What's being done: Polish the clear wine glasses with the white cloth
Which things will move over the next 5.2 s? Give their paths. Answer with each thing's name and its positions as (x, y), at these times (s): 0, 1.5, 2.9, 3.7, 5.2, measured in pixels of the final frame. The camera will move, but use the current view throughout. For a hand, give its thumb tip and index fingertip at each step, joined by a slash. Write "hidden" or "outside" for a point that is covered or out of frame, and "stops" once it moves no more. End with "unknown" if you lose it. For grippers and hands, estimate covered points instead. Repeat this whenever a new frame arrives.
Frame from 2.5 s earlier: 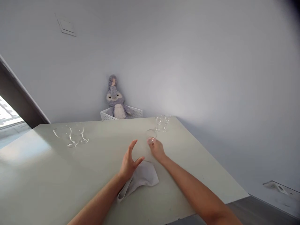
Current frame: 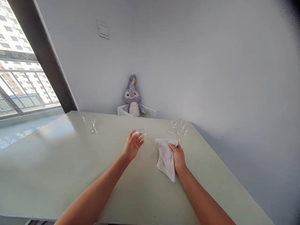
white cloth: (165, 157) (148, 163) (154, 155) (160, 140) (148, 151)
clear wine glass: (138, 135) (149, 144) (155, 142) (148, 140) (141, 141)
left hand: (135, 133)/(136, 131) (151, 149)/(151, 140) (145, 145)/(149, 141) (143, 145)/(143, 142) (143, 140)/(138, 132)
right hand: (170, 143)/(170, 141) (153, 148)/(150, 151) (155, 147)/(155, 149) (155, 149)/(154, 141) (149, 151)/(148, 153)

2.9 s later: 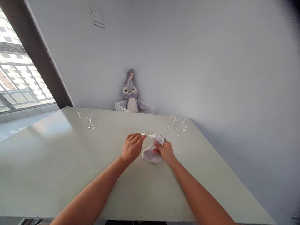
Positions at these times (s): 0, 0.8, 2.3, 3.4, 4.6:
white cloth: (153, 151) (159, 136) (147, 147) (138, 166) (138, 166)
clear wine glass: (154, 137) (147, 136) (139, 136) (172, 126) (174, 125)
left hand: (143, 141)/(147, 137) (141, 142)/(141, 138) (141, 136)/(136, 128) (141, 138)/(137, 131) (92, 125)/(96, 124)
right hand: (154, 143)/(154, 145) (154, 145)/(153, 137) (148, 147)/(146, 149) (168, 130)/(168, 130) (143, 177)/(139, 156)

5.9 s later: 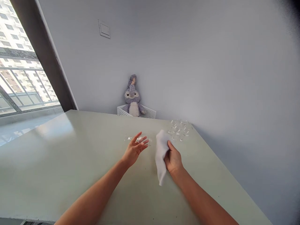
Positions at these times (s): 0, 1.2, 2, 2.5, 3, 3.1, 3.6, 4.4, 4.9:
white cloth: (161, 155) (151, 154) (150, 153) (153, 160) (153, 159) (156, 160) (157, 142) (155, 146) (150, 158)
clear wine glass: (142, 141) (147, 145) (147, 148) (151, 148) (151, 150) (152, 151) (146, 142) (154, 145) (147, 147)
left hand: (142, 143)/(141, 133) (148, 150)/(147, 138) (145, 145)/(148, 140) (146, 150)/(149, 146) (147, 153)/(146, 154) (146, 154)/(145, 155) (139, 148)/(137, 151) (151, 154)/(151, 157) (149, 146)/(150, 144)
right hand: (168, 141)/(164, 142) (151, 150)/(147, 151) (148, 157)/(147, 156) (155, 152)/(154, 157) (155, 154)/(153, 157) (155, 158)/(154, 160) (155, 158)/(150, 149) (153, 150)/(152, 146) (151, 153)/(149, 156)

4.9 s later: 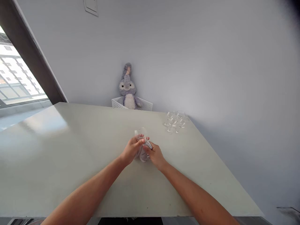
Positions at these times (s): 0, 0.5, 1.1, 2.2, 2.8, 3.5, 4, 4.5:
white cloth: (145, 150) (130, 155) (138, 162) (136, 164) (125, 178) (152, 123) (120, 119) (94, 164)
clear wine glass: (141, 139) (116, 126) (174, 130) (177, 128) stops
left hand: (144, 138)/(145, 136) (121, 126)/(117, 125) (145, 143)/(141, 132) (141, 140)/(139, 146) (126, 130)/(122, 124) (130, 180)/(133, 175) unknown
right hand: (145, 145)/(144, 148) (137, 166)/(133, 156) (165, 133)/(163, 136) (149, 154)/(146, 146) (133, 172)/(130, 162) (153, 127)/(154, 126) (116, 123)/(120, 119) (110, 173)/(100, 170)

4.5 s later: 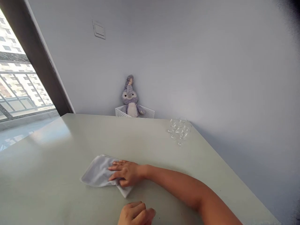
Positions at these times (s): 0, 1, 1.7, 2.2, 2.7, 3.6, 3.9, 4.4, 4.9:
white cloth: (106, 173) (165, 187) stops
clear wine glass: (183, 131) (184, 131) (178, 130) (159, 130) (149, 129) (118, 126) stops
clear wine glass: (174, 130) (174, 130) (168, 130) (151, 132) (137, 133) (107, 136) (100, 134) stops
clear wine glass: (181, 135) (180, 135) (179, 135) (160, 135) (153, 136) (136, 140) stops
clear wine glass: (172, 125) (173, 125) (166, 125) (149, 125) (141, 127) (122, 131) (122, 131) (119, 129) (109, 126)
clear wine glass: (186, 127) (188, 127) (177, 125) (158, 124) (151, 124) (133, 124) stops
left hand: (149, 212)/(152, 216) (147, 204)/(151, 198) (146, 202)/(149, 195) (146, 202)/(150, 196) (139, 181)/(140, 178) (112, 139)/(111, 137) (111, 140)/(105, 137) (124, 131)/(123, 130) (125, 136)/(122, 130)
right hand: (119, 183)/(109, 180) (197, 126)/(189, 124) (184, 122)/(173, 122) (165, 120)/(156, 119) unknown

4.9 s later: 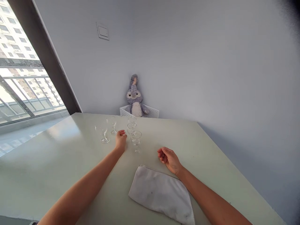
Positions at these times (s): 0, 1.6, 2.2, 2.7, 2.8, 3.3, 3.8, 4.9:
white cloth: (161, 193) (161, 193) (161, 193) (161, 193) (161, 193) (147, 189) (174, 166) (154, 166)
clear wine glass: (136, 140) (136, 140) (114, 132) stops
clear wine glass: (133, 122) (133, 122) (133, 122) (133, 122) (132, 125) (127, 132) (137, 140) (146, 150)
left hand: (126, 136)/(123, 130) (137, 151)/(134, 140) (120, 137)/(119, 135) (134, 135)/(128, 131) (138, 130)/(134, 127) (122, 136)/(122, 137) (137, 136)/(137, 134) (150, 154)/(152, 148)
right hand: (163, 147)/(159, 152) (163, 149)/(159, 153) (161, 150)/(158, 154) (161, 151)/(157, 155) (161, 151)/(158, 155) (143, 192)/(139, 179) (170, 144)/(166, 143) (155, 155)/(151, 159)

